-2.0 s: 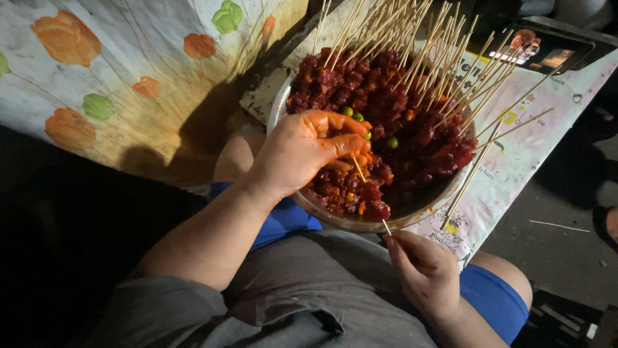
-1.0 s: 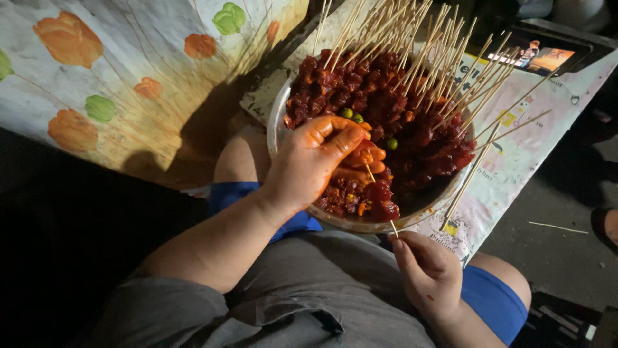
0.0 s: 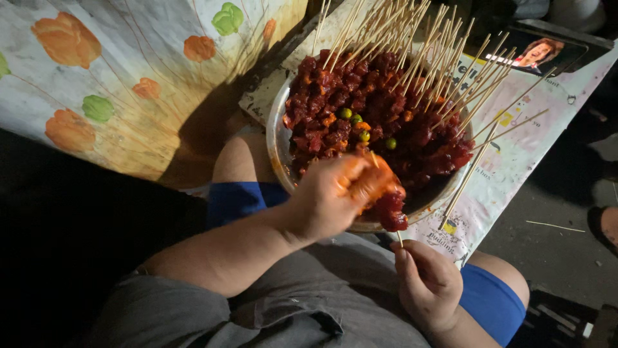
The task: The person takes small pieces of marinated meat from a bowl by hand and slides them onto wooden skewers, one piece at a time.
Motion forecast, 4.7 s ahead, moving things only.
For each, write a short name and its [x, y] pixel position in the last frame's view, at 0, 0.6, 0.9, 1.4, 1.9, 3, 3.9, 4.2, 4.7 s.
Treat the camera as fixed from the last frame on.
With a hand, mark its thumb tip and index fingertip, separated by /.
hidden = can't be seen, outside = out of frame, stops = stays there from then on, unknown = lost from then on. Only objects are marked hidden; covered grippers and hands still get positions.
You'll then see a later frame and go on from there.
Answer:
wooden skewer loaded with meat: [390, 205] [404, 183] [407, 183] [405, 185] [407, 185] [408, 184] [377, 193] [382, 194] [386, 192]
orange-red marinated meat piece: [382, 184] [401, 164] [405, 164] [403, 166] [405, 165] [406, 165] [371, 174] [376, 176] [381, 171]
dark red marinated meat piece: hidden hidden hidden hidden hidden [335, 176] [349, 134] [356, 143] [371, 145]
left hand: [387, 183]/[389, 181] [338, 146]/[332, 141] [320, 196]/[317, 194] [328, 212]/[328, 210] [354, 198]/[355, 193] [331, 196]/[337, 185] [348, 122]/[361, 120] [354, 130]/[367, 128] [359, 143]/[378, 136]
right hand: [402, 252]/[399, 245] [411, 243]/[404, 238] [413, 245]/[407, 238] [413, 246]/[407, 240] [413, 246]/[409, 239] [414, 247]/[407, 240] [395, 250]/[393, 239] stops

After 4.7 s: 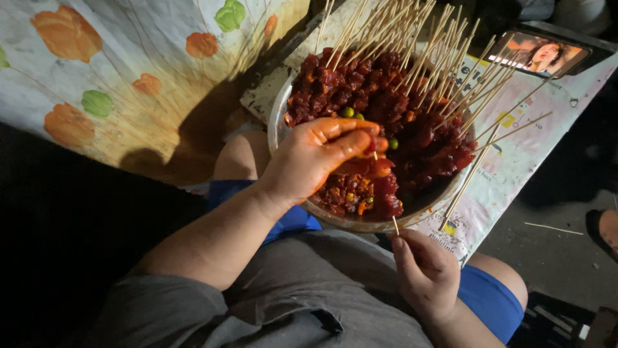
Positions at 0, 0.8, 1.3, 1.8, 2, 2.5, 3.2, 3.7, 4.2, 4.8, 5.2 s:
wooden skewer loaded with meat: [384, 189] [382, 190] [382, 192] [387, 183] [387, 176] [389, 179] [381, 186] [380, 184] [388, 182] stops
dark red marinated meat piece: [370, 141] [369, 154] [372, 164] [379, 145] [378, 134] [379, 135] [371, 144] [369, 146] [377, 140] stops
left hand: [357, 140]/[376, 133] [367, 146]/[367, 142] [369, 150]/[372, 155] [392, 176]/[399, 166] [390, 180]/[397, 162] [398, 198]/[402, 177] [383, 161]/[389, 157] [386, 173]/[388, 161] [385, 163]/[396, 146] [375, 158]/[382, 152] [358, 131]/[370, 109]

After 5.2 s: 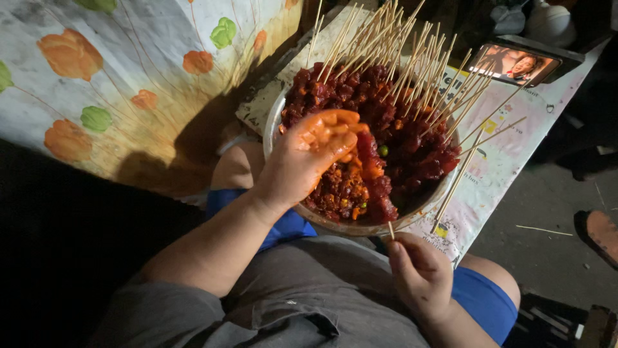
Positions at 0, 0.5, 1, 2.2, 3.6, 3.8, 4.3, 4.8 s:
wooden skewer loaded with meat: [378, 184] [453, 152] [444, 171] [436, 165] stops
thin wooden skewer: hidden hidden hidden hidden [487, 186] [509, 182] [485, 208] [490, 172]
orange-red marinated meat piece: [373, 168] [431, 149] hidden hidden hidden hidden hidden hidden
dark red marinated meat piece: [366, 146] [402, 145] hidden hidden hidden hidden hidden hidden
left hand: [347, 139]/[358, 118] [355, 170]/[354, 161] [359, 176]/[355, 160] [356, 175]/[352, 160] [358, 175]/[354, 160] [350, 151]/[345, 146] [350, 212]/[358, 155] [338, 178]/[329, 160]
right hand: [395, 249]/[391, 241] [540, 170]/[541, 173] [496, 154]/[489, 156] [447, 183]/[453, 196] [484, 174]/[480, 170] [512, 180]/[506, 175] [484, 224]/[477, 208] [474, 229]/[465, 214]

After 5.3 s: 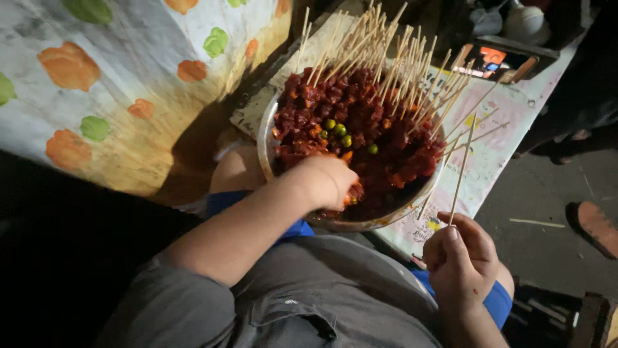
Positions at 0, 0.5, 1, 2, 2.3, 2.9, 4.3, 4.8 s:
thin wooden skewer: [462, 176] [448, 179] [431, 175] [397, 196] [394, 196] [395, 196] [386, 194] [364, 202]
red marinated meat chunk: hidden hidden hidden hidden [352, 176] [338, 154] [331, 132] [339, 142]
left hand: [337, 205]/[341, 193] [333, 204]/[333, 191] [328, 172]/[340, 143] [329, 159]/[329, 156] [357, 189]/[350, 181] [345, 156]/[351, 146] [331, 132]/[343, 120] [333, 127]/[347, 127]
right hand: [454, 231]/[445, 216] [444, 231]/[436, 216] [425, 227]/[418, 212] [402, 225]/[394, 225] [400, 233]/[390, 233] [402, 235]/[391, 235] [392, 238]/[388, 232] [380, 246]/[375, 239]

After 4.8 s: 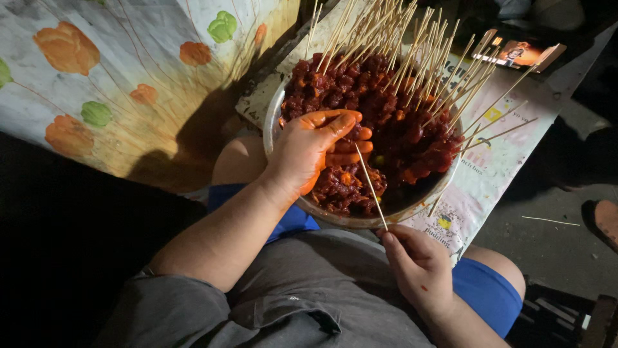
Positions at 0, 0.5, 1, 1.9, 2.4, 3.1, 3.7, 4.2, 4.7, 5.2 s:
thin wooden skewer: [373, 193] [372, 194] [375, 196] [383, 198] [385, 199] [390, 198] [381, 203] [382, 205] stops
red marinated meat chunk: [351, 131] [356, 133] [361, 141] [370, 149] [370, 151] [380, 151] [376, 157] [376, 164] [373, 170] [376, 172]
left hand: [346, 115]/[360, 115] [345, 116]/[351, 119] [354, 126]/[357, 130] [362, 140]/[369, 141] [360, 137]/[367, 138] [364, 145]/[376, 144] [363, 136]/[382, 142] [370, 148]/[386, 145] [368, 156]/[383, 156] [367, 155]/[384, 158]

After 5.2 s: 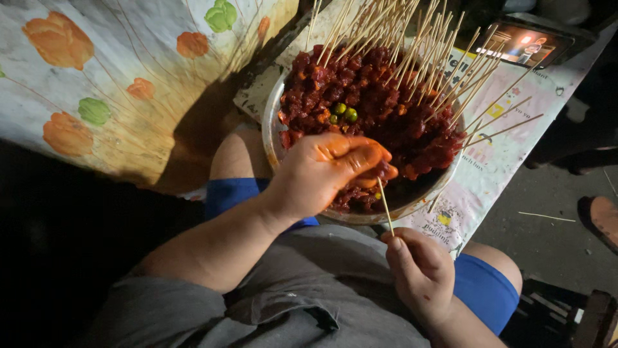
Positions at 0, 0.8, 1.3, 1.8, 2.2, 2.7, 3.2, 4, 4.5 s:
thin wooden skewer: [385, 205] [396, 188] [397, 180] [401, 177] [400, 178] [400, 177] [371, 181] [368, 188] [368, 194]
red marinated meat chunk: [379, 171] [398, 198] [397, 191] [401, 190] [400, 192] [400, 191] [376, 194] [373, 199] [372, 204]
small marinated meat piece: hidden hidden hidden hidden hidden [332, 142] [346, 129] [350, 137] [357, 149]
left hand: [370, 154]/[387, 157] [399, 194]/[410, 196] [375, 147]/[381, 129] [296, 135]/[299, 136] [286, 141]/[286, 137] [333, 147]/[334, 135] [336, 111]/[357, 107] [341, 120]/[345, 117] [352, 142]/[354, 134]
right hand: [394, 242]/[388, 239] [398, 238]/[395, 230] [405, 231]/[401, 222] [407, 234]/[400, 229] [406, 235]/[399, 230] [407, 236]/[400, 229] [388, 237]/[385, 228] [386, 238]/[386, 230] [386, 240]/[385, 235]

